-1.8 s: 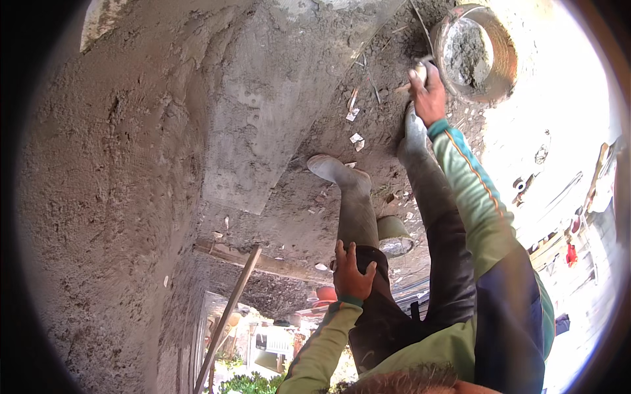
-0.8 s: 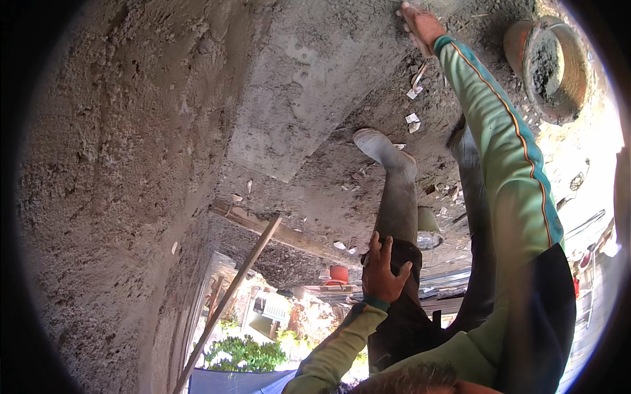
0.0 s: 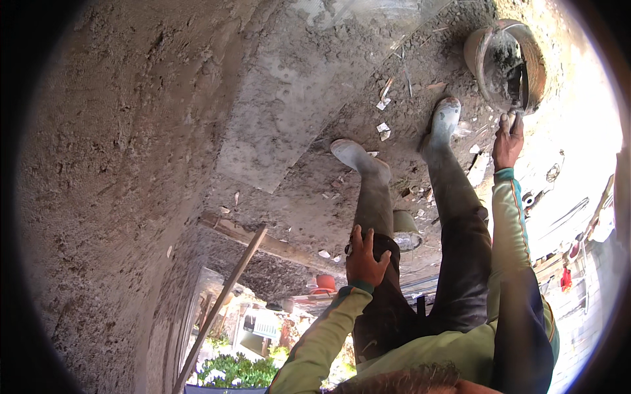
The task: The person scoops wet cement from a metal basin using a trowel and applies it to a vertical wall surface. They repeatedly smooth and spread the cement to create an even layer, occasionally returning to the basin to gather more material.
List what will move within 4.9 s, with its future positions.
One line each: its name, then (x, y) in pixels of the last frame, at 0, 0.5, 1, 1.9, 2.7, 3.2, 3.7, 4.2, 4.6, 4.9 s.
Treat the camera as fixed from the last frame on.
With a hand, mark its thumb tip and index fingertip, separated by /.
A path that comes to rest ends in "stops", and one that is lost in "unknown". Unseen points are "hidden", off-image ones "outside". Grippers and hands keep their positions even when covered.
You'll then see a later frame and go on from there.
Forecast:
wooden-handled metal trowel: (521, 95) (325, 63) (385, 101) (306, 67) (373, 71) (290, 110) (534, 101) (352, 97) (303, 143) (293, 184)
left hand: (389, 252)/(371, 230) (381, 258)/(360, 234) (382, 256)/(363, 233) (383, 259)/(362, 237) (376, 261)/(357, 238) (375, 260)/(355, 238) (388, 256)/(370, 233) (391, 259)/(372, 237) (426, 222)/(421, 204) (438, 205)/(439, 189)
right hand: (505, 114)/(510, 109) (322, 60)/(324, 70) (400, 113)/(384, 121) (320, 89)/(323, 80) (363, 82)/(360, 88) (293, 112)/(296, 119) (516, 118)/(520, 113) (348, 119)/(355, 122) (320, 156)/(323, 144) (299, 191)/(304, 177)

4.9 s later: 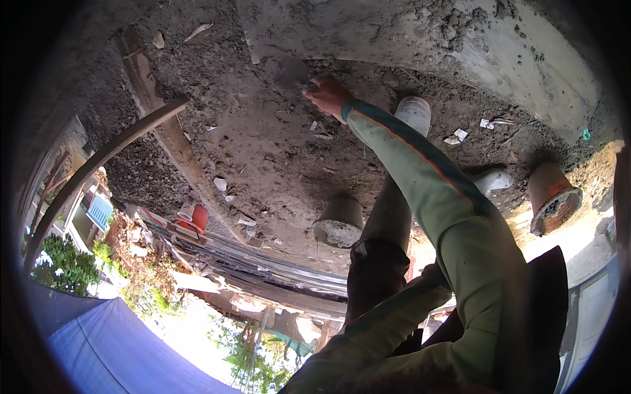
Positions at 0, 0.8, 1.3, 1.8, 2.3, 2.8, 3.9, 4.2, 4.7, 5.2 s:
wooden-handled metal trowel: (298, 77) (308, 81) (298, 67) outside (445, 76) hidden (545, 95) (502, 45) (499, 49) (526, 43)
left hand: (487, 254)/(491, 240) (499, 258)/(504, 238) (504, 257)/(508, 237) (502, 260)/(506, 244) (487, 267)/(494, 244) (484, 263)/(492, 237) (472, 269)/(474, 254) (476, 265)/(477, 258) (493, 263)/(497, 245) (491, 259)/(496, 241)
right hand: (301, 92)/(314, 82) (322, 99)/(328, 104) (307, 82)/(313, 85) (367, 6)/(362, 10) (455, 83)/(454, 78) (492, 18)/(498, 25) (520, 99)/(525, 100) (492, 60)/(498, 56) (508, 63)/(506, 56) (535, 62)/(537, 60)

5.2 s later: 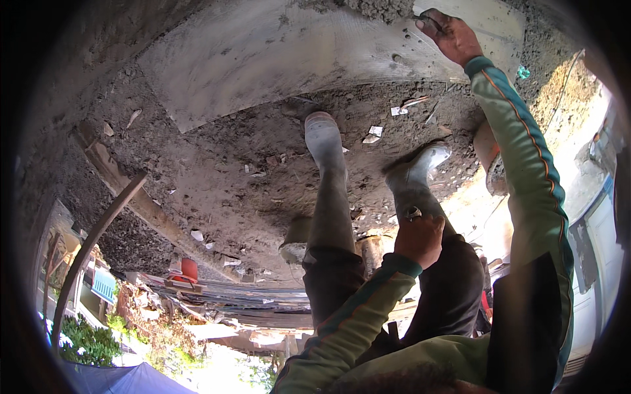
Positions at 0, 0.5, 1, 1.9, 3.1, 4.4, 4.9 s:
wooden-handled metal trowel: (402, 14) (516, 186) (299, 49) (442, 15) (430, 10) (493, 188) (485, 162)
left hand: (435, 243)/(434, 223) (431, 252)/(430, 232) (427, 243)/(428, 234) (434, 246)/(432, 230) (439, 244)/(438, 223) (379, 250)/(379, 223) (379, 317)/(371, 287)
right hand: (417, 28)/(423, 24) (504, 194)/(507, 193) (309, 85)/(315, 69) (436, 27)/(435, 15) (440, 32)/(444, 18) (483, 205)/(476, 207) (481, 174)/(473, 177)

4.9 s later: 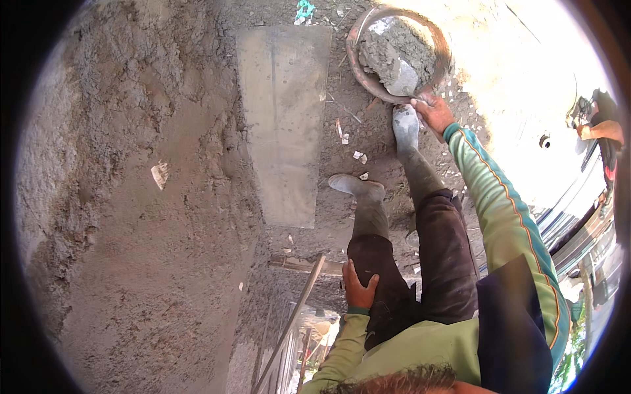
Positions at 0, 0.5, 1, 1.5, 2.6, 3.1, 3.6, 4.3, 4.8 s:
wooden-handled metal trowel: (405, 87) (390, 104) (243, 164) (245, 150) (271, 173) (419, 77) (402, 68) (445, 71) (397, 84)
left hand: (377, 275)/(350, 260) (361, 259)/(339, 237) (336, 264)/(323, 245) (331, 271)/(322, 253) (335, 259)/(323, 242) (348, 255)/(331, 235) (357, 251)/(341, 229) (349, 250)/(330, 230) (349, 242)/(329, 220)
right hand: (412, 102)/(416, 108) (384, 125)/(381, 123) (236, 190)/(241, 187) (250, 156)/(244, 166) (283, 188)/(289, 189) (421, 76)/(422, 83) (398, 82)/(402, 85) (445, 85)/(450, 89) (396, 95)/(401, 96)

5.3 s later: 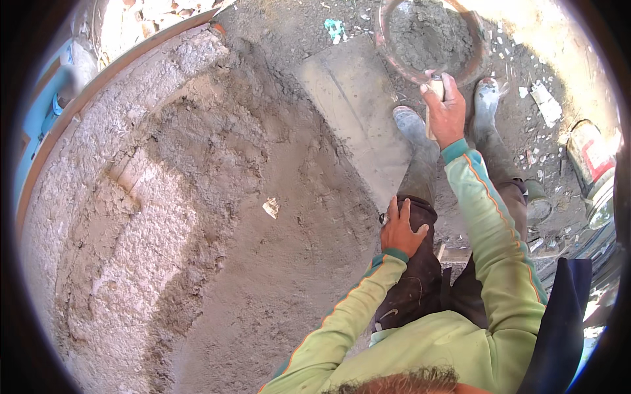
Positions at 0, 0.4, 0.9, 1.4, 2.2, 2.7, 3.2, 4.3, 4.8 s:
wooden-handled metal trowel: (435, 75) (299, 131) (456, 39) (457, 66) (452, 63) (293, 131) (442, 68) (299, 92) (464, 35)
left hand: (425, 227)/(404, 200) (408, 237)/(400, 220) (424, 225)/(409, 200) (426, 226)/(409, 202) (427, 226)/(412, 202) (423, 229)/(408, 203) (424, 227)/(409, 203) (418, 236)/(408, 214) (428, 225)/(413, 199)
right hand: (420, 87)/(425, 76) (306, 158)/(312, 148) (453, 58)/(464, 62) (465, 78)/(473, 82) (450, 72)/(449, 80) (297, 142)/(302, 133) (435, 75)/(443, 79) (298, 110)/(305, 103) (455, 55)/(465, 56)

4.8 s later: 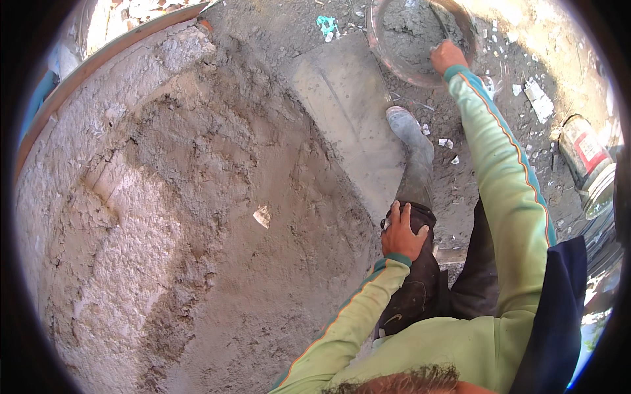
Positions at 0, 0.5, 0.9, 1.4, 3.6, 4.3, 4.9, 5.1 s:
wooden-handled metal trowel: (443, 32) (426, 55) (409, 54) (421, 58) (279, 153) (428, 52) (412, 56) (398, 58)
right hand: (436, 52)/(445, 53) (430, 67)/(433, 70) (411, 62)/(413, 73) (420, 74)/(420, 76) (286, 178)/(291, 163) (420, 78)/(427, 77) (408, 73)/(405, 74) (383, 71)/(386, 63)

